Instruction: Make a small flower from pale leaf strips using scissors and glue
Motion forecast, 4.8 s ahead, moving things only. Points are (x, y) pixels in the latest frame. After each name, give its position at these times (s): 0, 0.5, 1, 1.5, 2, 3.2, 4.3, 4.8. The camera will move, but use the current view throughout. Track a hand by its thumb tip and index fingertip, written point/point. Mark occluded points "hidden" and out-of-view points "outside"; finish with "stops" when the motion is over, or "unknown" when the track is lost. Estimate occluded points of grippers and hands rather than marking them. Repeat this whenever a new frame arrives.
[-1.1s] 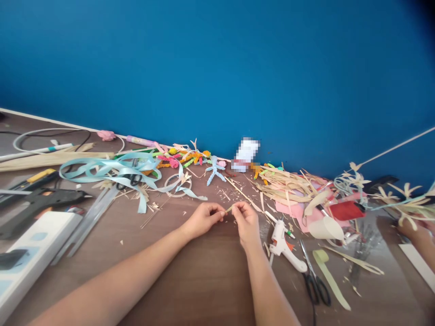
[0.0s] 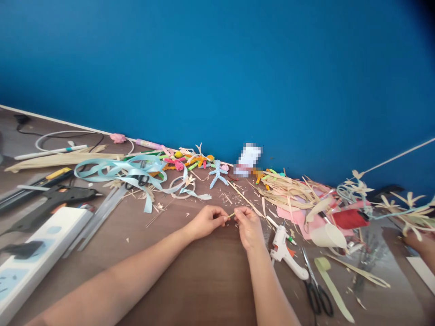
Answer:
left hand: (229, 218)/(229, 223) (226, 206)/(231, 206) (233, 217)/(232, 222) (232, 218)/(230, 223) (231, 218)/(228, 222) (229, 218)/(227, 223) (231, 218)/(228, 223) (224, 208)/(222, 210)
right hand: (236, 210)/(236, 212) (234, 212)/(234, 215) (233, 213)/(232, 215) (231, 216)/(230, 214) (230, 215)/(230, 216) (231, 217)/(230, 220) (230, 217)/(231, 221) (235, 212)/(233, 209)

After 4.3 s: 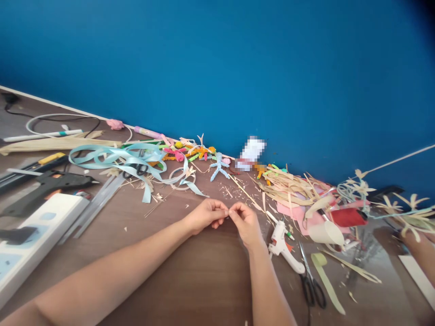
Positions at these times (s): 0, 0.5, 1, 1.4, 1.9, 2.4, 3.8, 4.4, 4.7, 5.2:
left hand: (231, 212)/(228, 216) (225, 201)/(223, 204) (228, 207)/(228, 209) (227, 205)/(231, 206) (227, 205)/(228, 207) (227, 204)/(226, 205) (226, 205)/(224, 204) (224, 202)/(223, 200) (227, 205)/(225, 205) (224, 205)/(221, 203)
right hand: (231, 211)/(231, 214) (236, 206)/(233, 203) (224, 213)/(225, 218) (229, 208)/(225, 214) (225, 209)/(225, 220) (228, 212)/(228, 222) (229, 208)/(227, 216) (228, 208)/(226, 212) (228, 211)/(227, 214) (291, 235)/(285, 237)

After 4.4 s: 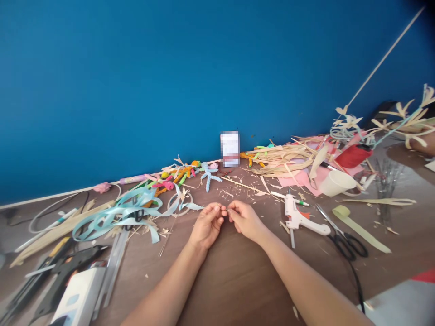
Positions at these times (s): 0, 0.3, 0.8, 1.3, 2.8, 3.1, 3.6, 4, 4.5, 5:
thin pale leaf strip flower stem: (226, 210) (228, 212) (227, 213) (232, 220) (230, 221) (230, 222) (232, 224) (232, 221) (232, 218) (230, 224)
black-handled scissors: (342, 236) (342, 236) (343, 237) (344, 238) (242, 265) (243, 267) (316, 261) (343, 233) (339, 235) (333, 237)
left hand: (221, 207)/(220, 206) (223, 209)/(223, 209) (221, 211)/(219, 209) (226, 219)/(225, 219) (224, 220)/(223, 221) (225, 221)/(223, 222) (230, 220)/(228, 222) (232, 220)/(231, 223) (232, 217)/(232, 221) (233, 227)/(233, 232)
right hand: (228, 210)/(229, 215) (229, 213)/(230, 216) (289, 206)/(287, 211) (358, 253)/(365, 258) (235, 269)/(240, 281) (236, 268)/(240, 282) (305, 259)/(315, 262) (344, 242)/(363, 249) (305, 217)/(303, 218) (234, 228)/(232, 229)

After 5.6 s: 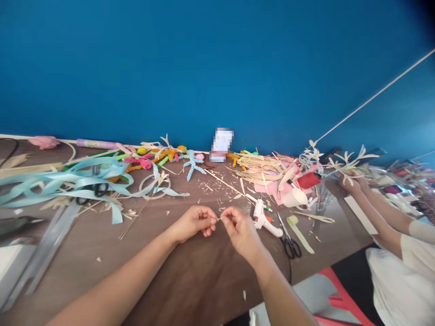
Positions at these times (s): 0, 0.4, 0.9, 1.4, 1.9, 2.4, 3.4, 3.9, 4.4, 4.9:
thin pale leaf strip flower stem: (217, 220) (213, 208) (211, 204) (211, 204) (211, 204) (210, 202) (208, 202) (208, 203) (208, 204) (207, 207)
small pale leaf petal: hidden (237, 197) (235, 196) (235, 200) (236, 205) (220, 198) (212, 198) stops
left hand: (218, 222)/(217, 223) (213, 208)/(212, 212) (212, 206)/(210, 210) (212, 206)/(211, 209) (211, 206)/(210, 209) (210, 206)/(211, 207) (211, 204)/(211, 206) (210, 202)/(209, 206) (211, 204)/(209, 202) (208, 200)/(211, 207)
right hand: (224, 218)/(221, 221) (245, 195)/(241, 195) (242, 198)/(239, 199) (243, 198)/(240, 200) (241, 208)/(239, 206) (220, 201)/(222, 203) (214, 199)/(211, 201) (212, 201)/(209, 202) (211, 201)/(211, 203) (212, 198)/(213, 204)

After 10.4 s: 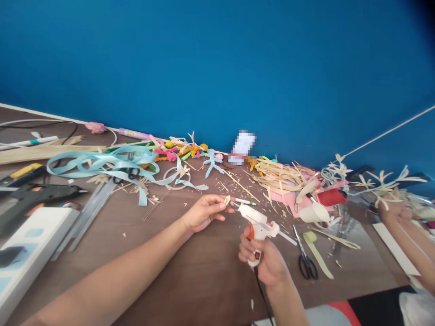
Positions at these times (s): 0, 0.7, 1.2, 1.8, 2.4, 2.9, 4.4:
white hot glue gun: (258, 225) (269, 228) (256, 224) (253, 225) (251, 228) (257, 231) (260, 209)
right hand: (250, 241)/(247, 236) (255, 238)/(255, 232) (244, 232)/(243, 227) (241, 234)/(240, 229) (239, 237)/(239, 233) (244, 240)/(243, 235) (242, 214)/(247, 211)

